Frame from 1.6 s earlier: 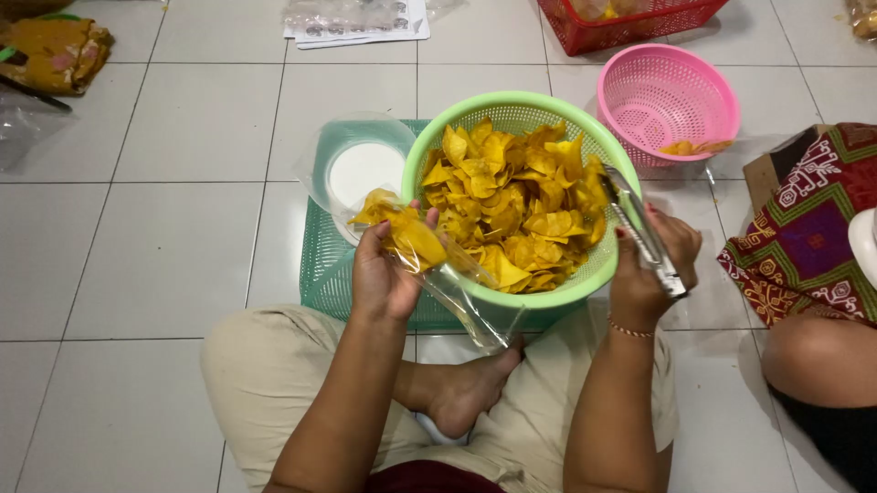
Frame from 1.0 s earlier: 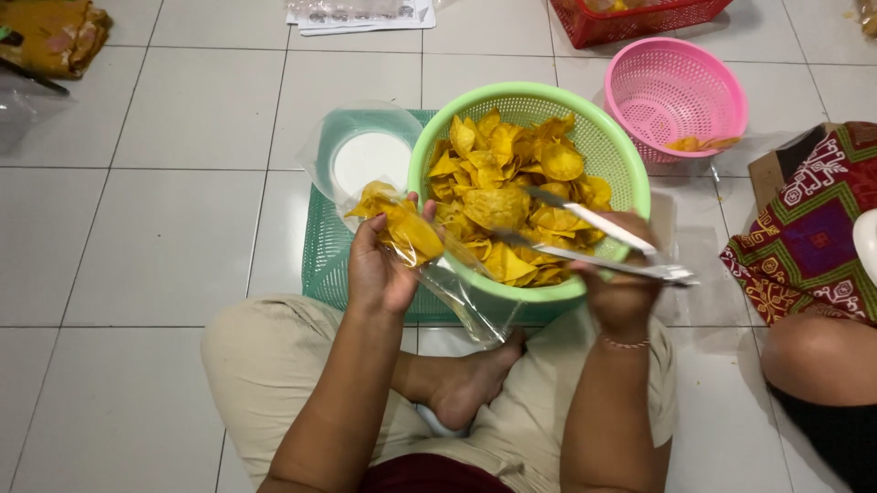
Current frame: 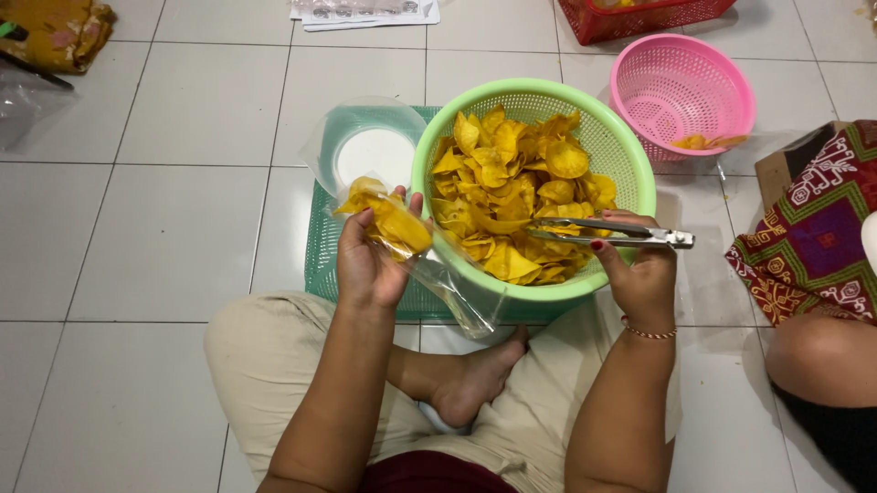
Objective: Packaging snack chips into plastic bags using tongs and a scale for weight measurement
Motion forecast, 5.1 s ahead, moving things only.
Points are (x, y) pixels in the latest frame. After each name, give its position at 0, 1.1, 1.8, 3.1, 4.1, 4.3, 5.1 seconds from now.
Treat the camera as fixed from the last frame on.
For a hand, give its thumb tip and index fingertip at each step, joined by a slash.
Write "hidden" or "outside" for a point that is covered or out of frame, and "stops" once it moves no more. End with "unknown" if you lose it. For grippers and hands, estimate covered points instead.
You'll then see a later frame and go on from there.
metal tongs: (612, 233) (657, 253) (586, 240) (566, 236) (595, 273) (618, 287) (654, 274)
clear plastic bag with chips: (408, 246) (411, 214) (433, 222) (410, 197) (425, 206) (432, 212) (460, 214)
large yellow chip: (502, 222) (530, 262) (474, 251) (449, 210) (454, 215) (458, 215) (466, 207)
left hand: (369, 211)/(388, 194) (342, 190)/(367, 173) (384, 190)/(413, 166) (419, 204)/(376, 173) (417, 203)/(401, 186) (425, 212)/(414, 194) (422, 208)/(427, 194)
right hand: (590, 238)/(606, 222) (685, 253)/(660, 240) (610, 240)/(592, 230) (584, 239)/(582, 228) (569, 290)/(604, 255) (591, 301)/(623, 272) (628, 278)/(668, 265)

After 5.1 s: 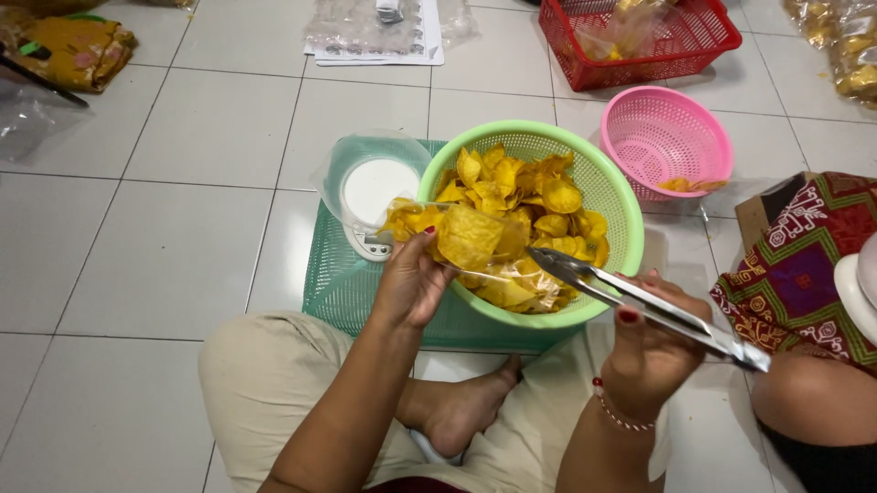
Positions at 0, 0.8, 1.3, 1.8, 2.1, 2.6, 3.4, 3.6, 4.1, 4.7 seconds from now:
metal tongs: (647, 304) (491, 237) (464, 282) (436, 318) (403, 303) (453, 243) (757, 178) (834, 133) (714, 170) (702, 191)
clear plastic bag with chips: (463, 244) (391, 196) (383, 214) (383, 214) (385, 212) (401, 181) (594, 142) (714, 113) (671, 164) (664, 172)
large yellow chip: (469, 237) (394, 196) (377, 220) (377, 220) (383, 217) (400, 179) (605, 125) (722, 103) hidden hidden
left hand: (429, 236)/(433, 224) (359, 180)/(349, 178) (314, 249)/(314, 224) (302, 265)/(295, 242) (310, 264)/(306, 244) (312, 267)/(306, 246) (314, 261)/(316, 245) (321, 263)/(323, 245) (327, 267)/(332, 250) (325, 265)/(331, 251)
right hand: (623, 307)/(659, 296) (469, 231)/(495, 233) (440, 293)/(461, 270) (418, 342)/(436, 305) (399, 320)/(400, 299) (425, 241)/(446, 235) (729, 181)/(791, 163) (820, 128)/(868, 121) (704, 166)/(718, 162) (691, 193)/(704, 188)

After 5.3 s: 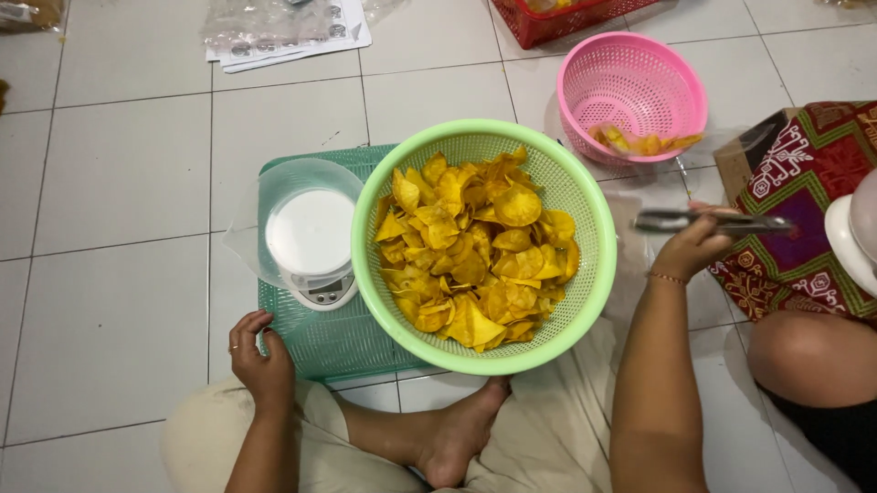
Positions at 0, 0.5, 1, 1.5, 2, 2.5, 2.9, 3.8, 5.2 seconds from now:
metal tongs: (713, 222) (616, 233) (614, 239) (657, 260) (659, 350) (637, 421) (682, 341) (665, 286) (588, 353)
empty clear plastic bag: hidden hidden hidden (629, 261) (619, 341) (611, 391) (594, 431) (504, 472) (358, 385)
left hand: (268, 336)/(271, 319) (270, 337)/(274, 320) (266, 341)/(268, 324) (367, 417)/(381, 400) (576, 470)/(608, 444) (584, 445)/(613, 399) (573, 448)/(596, 425) outside/(482, 482) (320, 398)/(308, 339)
right hand: (709, 221)/(715, 205) (610, 248)/(607, 253) (602, 251)/(610, 258) (639, 271)/(644, 255) (629, 358)/(626, 343) (613, 450)/(608, 435) (648, 358)/(666, 358) (640, 306)/(673, 301) (554, 372)/(553, 365)

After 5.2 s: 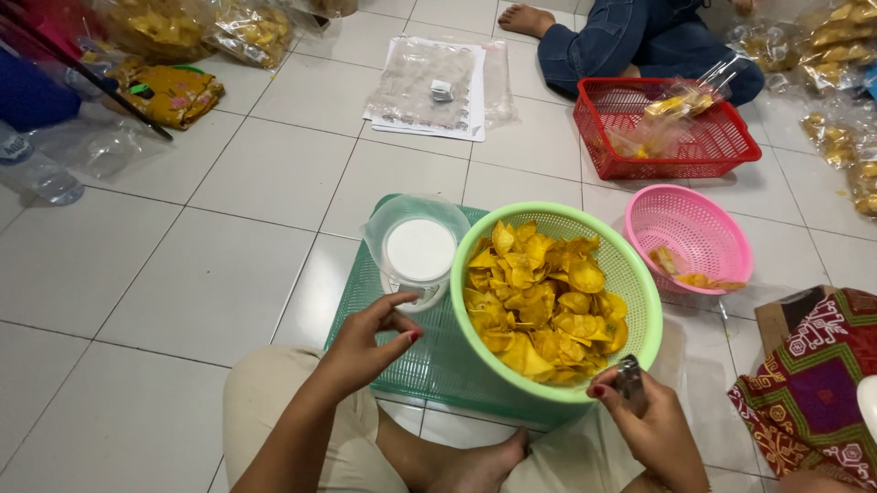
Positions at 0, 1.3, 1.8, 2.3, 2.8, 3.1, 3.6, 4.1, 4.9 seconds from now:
metal tongs: (632, 383) (509, 412) (511, 421) (501, 419) (504, 413) (543, 393) (445, 434) (478, 409) (471, 414)
empty clear plastic bag: (445, 342) (472, 402) (477, 407) (467, 408) (463, 397) (454, 335) (417, 337) (410, 331) (407, 319)
left hand: (415, 342)/(420, 295) (478, 429)/(476, 428) (479, 420)/(470, 414) (474, 419)/(472, 408) (455, 402)/(449, 396) (453, 386)/(450, 382) (446, 351)/(411, 282) (437, 365)/(391, 273) (433, 353)/(407, 280)
right hand: (599, 393)/(598, 389) (500, 432)/(505, 411) (503, 427)/(506, 422) (496, 431)/(497, 425) (495, 430)/(486, 425) (510, 389)/(512, 345) (459, 438)/(433, 384) (480, 401)/(437, 363) (495, 395)/(440, 345)

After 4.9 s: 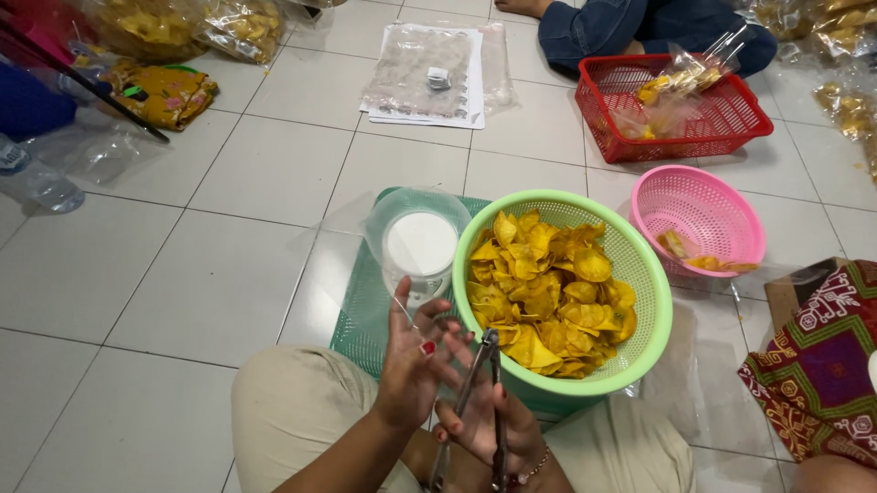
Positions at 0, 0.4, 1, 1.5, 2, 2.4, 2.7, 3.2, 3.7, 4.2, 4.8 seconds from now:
metal tongs: (477, 408) (475, 410) (475, 411) (477, 411) (477, 412) (477, 410) (480, 411) (491, 414) (667, 362) (610, 349) (610, 353)
empty clear plastic bag: (408, 315) (410, 321) (415, 325) (412, 330) (412, 335) (415, 334) (410, 332) (405, 333) (379, 328) (385, 333) (401, 337)
left hand: (436, 349)/(408, 275) (437, 353)/(427, 285) (444, 355)/(438, 291) (438, 356)/(435, 298) (435, 349)/(428, 291) (441, 353)/(440, 300) (422, 338)/(419, 286) (422, 336)/(419, 285) (393, 322)/(402, 290) (398, 322)/(410, 290) (404, 325)/(417, 294)
right hand: (500, 389)/(443, 340) (496, 407)/(449, 340) (492, 410)/(439, 347) (493, 409)/(433, 353) (495, 411)/(442, 345) (493, 416)/(432, 357) (498, 414)/(438, 345) (506, 419)/(445, 363) (672, 365)/(670, 329) (573, 356)/(621, 309) (575, 374)/(607, 315)

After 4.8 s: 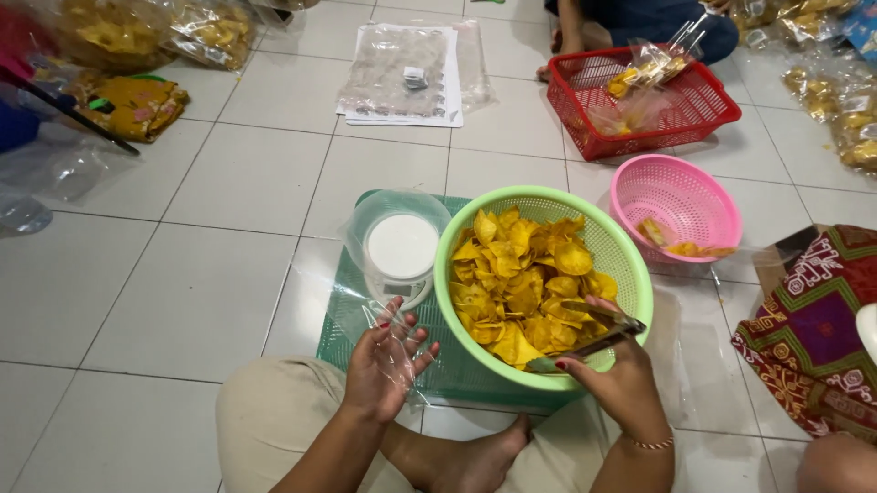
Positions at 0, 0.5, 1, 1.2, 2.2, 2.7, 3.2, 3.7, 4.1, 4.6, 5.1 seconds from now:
metal tongs: (592, 342) (589, 328) (597, 328) (574, 330) (631, 337) (641, 331) (629, 326) (655, 338) (689, 364) (635, 324) (601, 313)
empty clear plastic bag: (384, 340) (382, 344) (380, 341) (382, 342) (375, 346) (386, 351) (383, 347) (402, 319) (402, 300) (387, 297) (391, 296)
left hand: (385, 328)/(398, 296) (389, 330)/(402, 299) (388, 331)/(401, 301) (389, 332)/(402, 303) (381, 337)/(397, 309) (380, 338)/(396, 313) (373, 329)/(395, 308) (389, 300)/(410, 285) (404, 286)/(429, 273) (396, 297)/(414, 285) (402, 299)/(420, 285)
right hand: (559, 366)/(587, 305) (562, 350)/(574, 318) (548, 356)/(593, 295) (539, 351)/(581, 293) (587, 334)/(626, 315) (597, 324)/(648, 311) (594, 327)/(625, 309) (611, 335)/(645, 326) (649, 359)/(695, 347) (590, 327)/(638, 306) (556, 324)/(601, 305)

